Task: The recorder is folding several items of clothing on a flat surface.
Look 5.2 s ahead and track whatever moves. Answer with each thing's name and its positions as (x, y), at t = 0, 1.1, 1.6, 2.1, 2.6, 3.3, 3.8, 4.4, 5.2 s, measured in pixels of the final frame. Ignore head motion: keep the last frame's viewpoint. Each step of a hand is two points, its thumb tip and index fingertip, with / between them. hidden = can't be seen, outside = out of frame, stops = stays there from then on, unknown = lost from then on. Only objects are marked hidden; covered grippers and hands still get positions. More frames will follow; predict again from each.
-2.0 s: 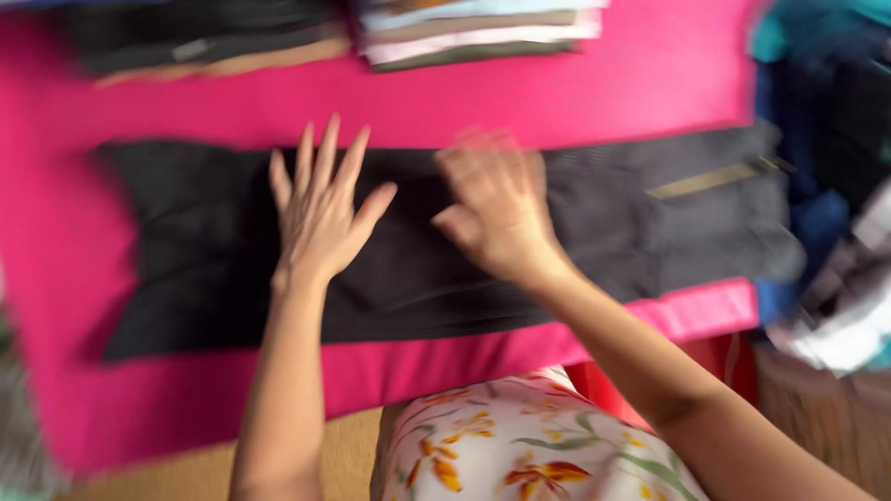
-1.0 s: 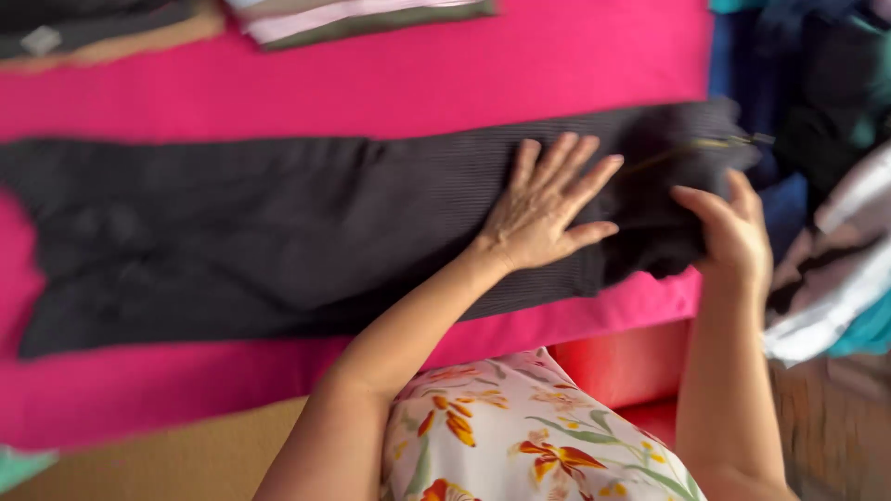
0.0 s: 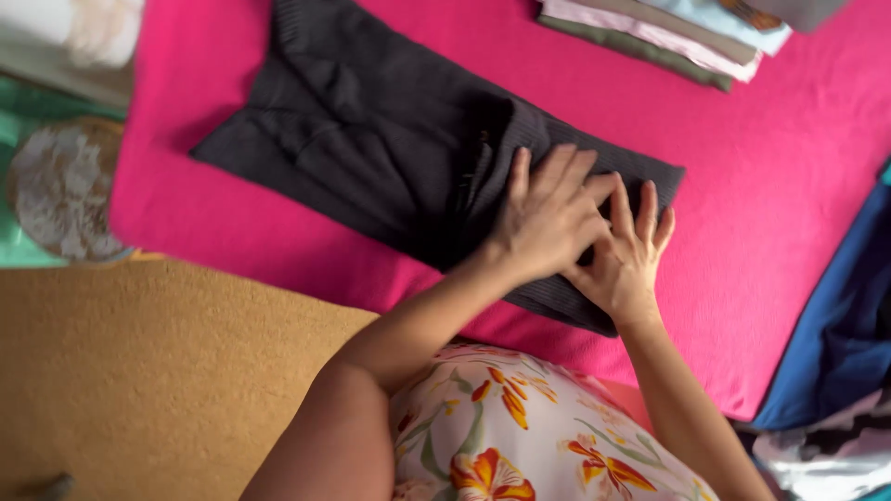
black ribbed V-neck dress: (432, 160) (85, 185) (431, 96) (641, 171) (606, 175) (620, 179) (631, 179) (620, 165) outside
left hand: (587, 211)/(594, 166) (406, 186)/(425, 171) (496, 291)/(528, 282) (466, 138)/(505, 137) (493, 208)/(466, 139) (561, 55)/(538, 51) (568, 193)/(587, 134) (508, 211)/(499, 172) outside
right hand: (557, 252)/(588, 189) (434, 152)/(459, 92) (645, 137)/(633, 118) (569, 282)/(565, 233) (618, 257)/(627, 238) (680, 149)/(684, 153) (584, 183)/(619, 141) (605, 249)/(603, 227) outside

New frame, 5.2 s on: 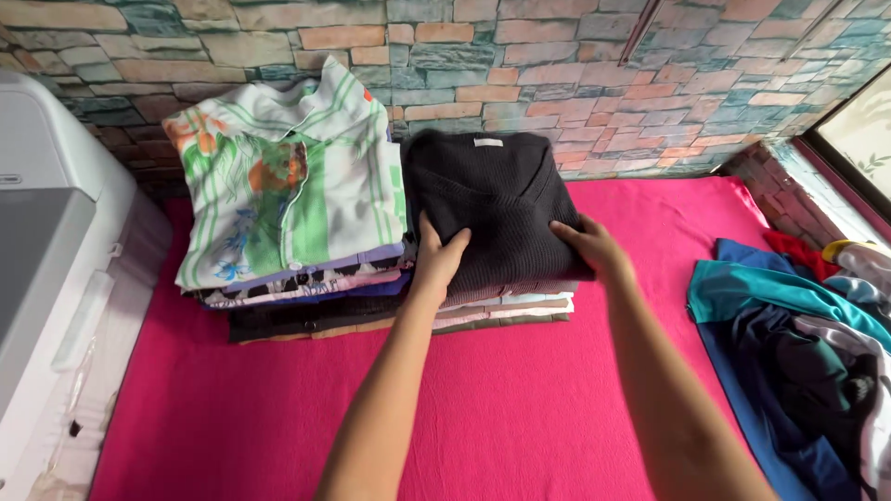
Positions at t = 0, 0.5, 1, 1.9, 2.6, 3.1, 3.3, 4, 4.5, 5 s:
black ribbed V-neck dress: (494, 209) (484, 182) outside outside outside outside outside hidden hidden hidden
dark green shorts: (814, 369) (814, 369) (814, 369) (814, 369) (818, 497) (796, 487) (714, 462) (586, 489) outside (534, 447)
grey and white camouflage garment: (863, 383) (863, 383) (863, 383) outside outside stops
turquoise garment: (780, 292) (780, 292) (780, 292) outside outside outside outside stops
left hand: (470, 231)/(431, 199) (455, 248)/(405, 222) (682, 388)/(681, 357) (620, 444)/(607, 413) (787, 493)/(759, 428) (798, 446)/(788, 462) (731, 423)/(725, 446) (434, 431)/(427, 414) (548, 462)/(525, 412) (484, 401)/(479, 391)
right hand: (556, 227)/(564, 218) (559, 221)/(573, 205) (716, 361)/(719, 342) outside outside outside outside (671, 480)/(671, 439) (677, 436)/(669, 418) outside

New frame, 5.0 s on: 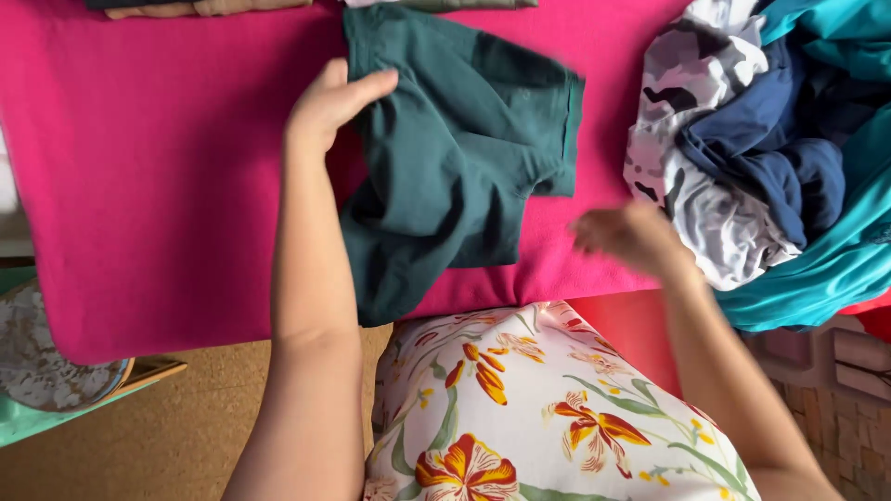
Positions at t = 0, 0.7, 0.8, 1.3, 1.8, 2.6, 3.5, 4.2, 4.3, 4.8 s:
dark green shorts: (452, 153) (473, 142) (542, 66) (471, 201) (469, 200) (467, 212) (473, 161) (498, 152) stops
left hand: (394, 80)/(393, 78) (344, 48)/(356, 34) (354, 25)/outside (383, 272)/(352, 247) (384, 205)/(354, 179) (347, 208)/(343, 186) (332, 138)/(322, 68) (463, 190)/(463, 144) (493, 182)/(489, 121) (477, 200)/(453, 107)
right hand: (588, 221)/(577, 225) (674, 57)/(710, 24) (748, 34)/outside (553, 286)/(554, 264) (526, 154)/(542, 129) (525, 297)/(512, 276) (603, 124)/(594, 95) (576, 234)/(588, 218) (587, 215)/(605, 201) (626, 226)/(634, 221)

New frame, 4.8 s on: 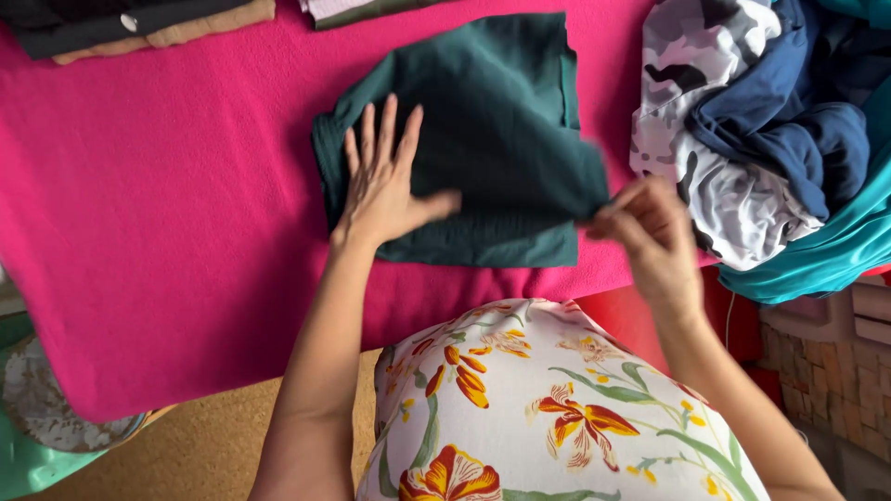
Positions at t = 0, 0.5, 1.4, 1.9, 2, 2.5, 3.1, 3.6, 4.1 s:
dark green shorts: (466, 146) (457, 158) (470, 193) (464, 191) (464, 193) (463, 193) (456, 196) (401, 196) (382, 215)
left hand: (452, 199)/(416, 107) (512, 238)/(500, 143) (477, 171)/(443, 130) (500, 189)/(485, 147) (496, 147)/(481, 126) (492, 123)/(482, 104) (542, 227)/(529, 164) (377, 200)/(387, 172) (433, 214)/(414, 172)
right hand: (605, 212)/(613, 205) (510, 174)/(508, 124) (576, 176)/(562, 166) (586, 137)/(593, 133) (592, 119)/(590, 106) (606, 112)/(597, 96) (549, 184)/(579, 162) (451, 223)/(438, 163) (422, 274)/(419, 188)

